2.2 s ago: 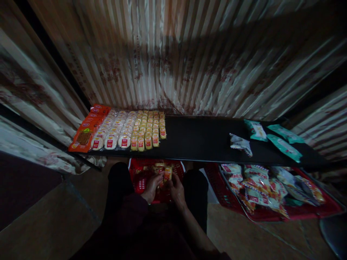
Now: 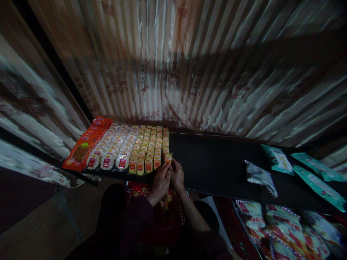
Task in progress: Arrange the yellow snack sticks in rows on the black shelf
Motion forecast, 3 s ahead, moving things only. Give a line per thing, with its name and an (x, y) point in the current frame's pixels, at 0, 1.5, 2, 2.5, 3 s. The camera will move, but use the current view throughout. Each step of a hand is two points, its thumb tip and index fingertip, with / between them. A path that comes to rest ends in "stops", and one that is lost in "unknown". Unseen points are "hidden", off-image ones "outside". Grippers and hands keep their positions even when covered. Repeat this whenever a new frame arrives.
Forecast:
left hand: (170, 173)/(172, 164) (171, 169)/(170, 164) (167, 167)/(168, 162) (167, 166)/(167, 162) (165, 172)/(167, 166)
right hand: (170, 165)/(170, 159) (175, 156)/(172, 152) (173, 156)/(170, 151) (171, 154)/(168, 149) (175, 159)/(173, 155)

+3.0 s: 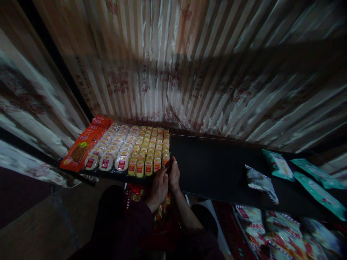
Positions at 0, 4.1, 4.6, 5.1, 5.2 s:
yellow snack stick packet: hidden (147, 217) (147, 224) (149, 219) (150, 219)
left hand: (166, 175)/(168, 169) (149, 216)/(147, 216) (149, 222)/(148, 218) (147, 212)/(146, 209) (147, 210)/(147, 208)

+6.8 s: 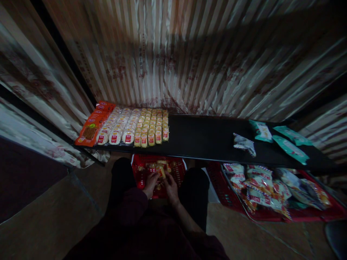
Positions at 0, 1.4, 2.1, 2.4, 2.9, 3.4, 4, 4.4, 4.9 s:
yellow snack stick packet: (162, 173) (156, 178) (158, 173) (160, 172) (164, 175) (165, 172) (168, 163) (169, 151) (169, 141)

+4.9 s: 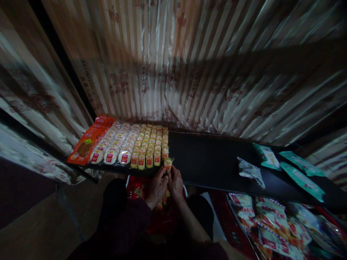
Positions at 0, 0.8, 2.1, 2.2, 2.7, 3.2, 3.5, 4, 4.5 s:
yellow snack stick packet: (168, 164) (166, 159) (166, 157) (165, 156) (165, 154) stops
left hand: (166, 177)/(167, 168) (164, 173)/(166, 165) (162, 176)/(167, 165) (163, 176)/(167, 165) (164, 176)/(167, 165) (168, 172)/(169, 163) (167, 171)/(170, 163) (165, 170)/(171, 160) (165, 171)/(171, 160)
right hand: (169, 170)/(170, 166) (169, 165)/(169, 161) (173, 160)/(171, 155) (172, 157)/(171, 153) (168, 154)/(170, 150) (174, 146)/(172, 144) (173, 146)/(169, 143) (172, 134)/(170, 133) (176, 137)/(173, 135)

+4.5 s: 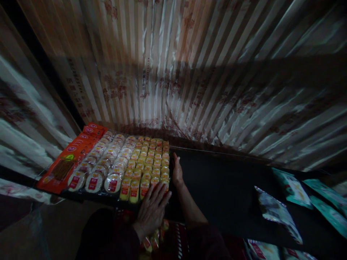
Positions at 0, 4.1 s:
left hand: (164, 206)/(171, 193) (146, 259)/(150, 243)

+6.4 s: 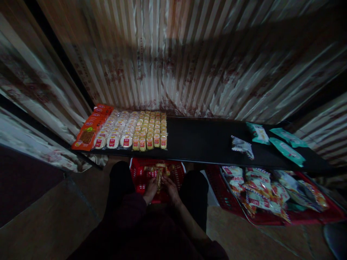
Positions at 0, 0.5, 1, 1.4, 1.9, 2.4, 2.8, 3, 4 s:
yellow snack stick packet: (159, 179) (157, 181) (157, 181) (160, 177) (164, 175) (163, 172) (162, 165) (161, 163) (158, 146)
left hand: (161, 177)/(161, 181) (157, 180)/(158, 180) (156, 181)/(157, 180) (160, 181)/(160, 179) (160, 181)/(161, 178) (160, 177)/(161, 174) (159, 171)/(161, 165) (158, 169)/(160, 163) (154, 155)/(157, 147)
right hand: (162, 179)/(162, 177) (162, 179)/(161, 177) (162, 178)/(160, 176) (161, 181)/(161, 178) (163, 179)/(162, 178) (165, 177)/(164, 173) (164, 169)/(164, 164) (163, 168)/(164, 162) (161, 150)/(162, 145)

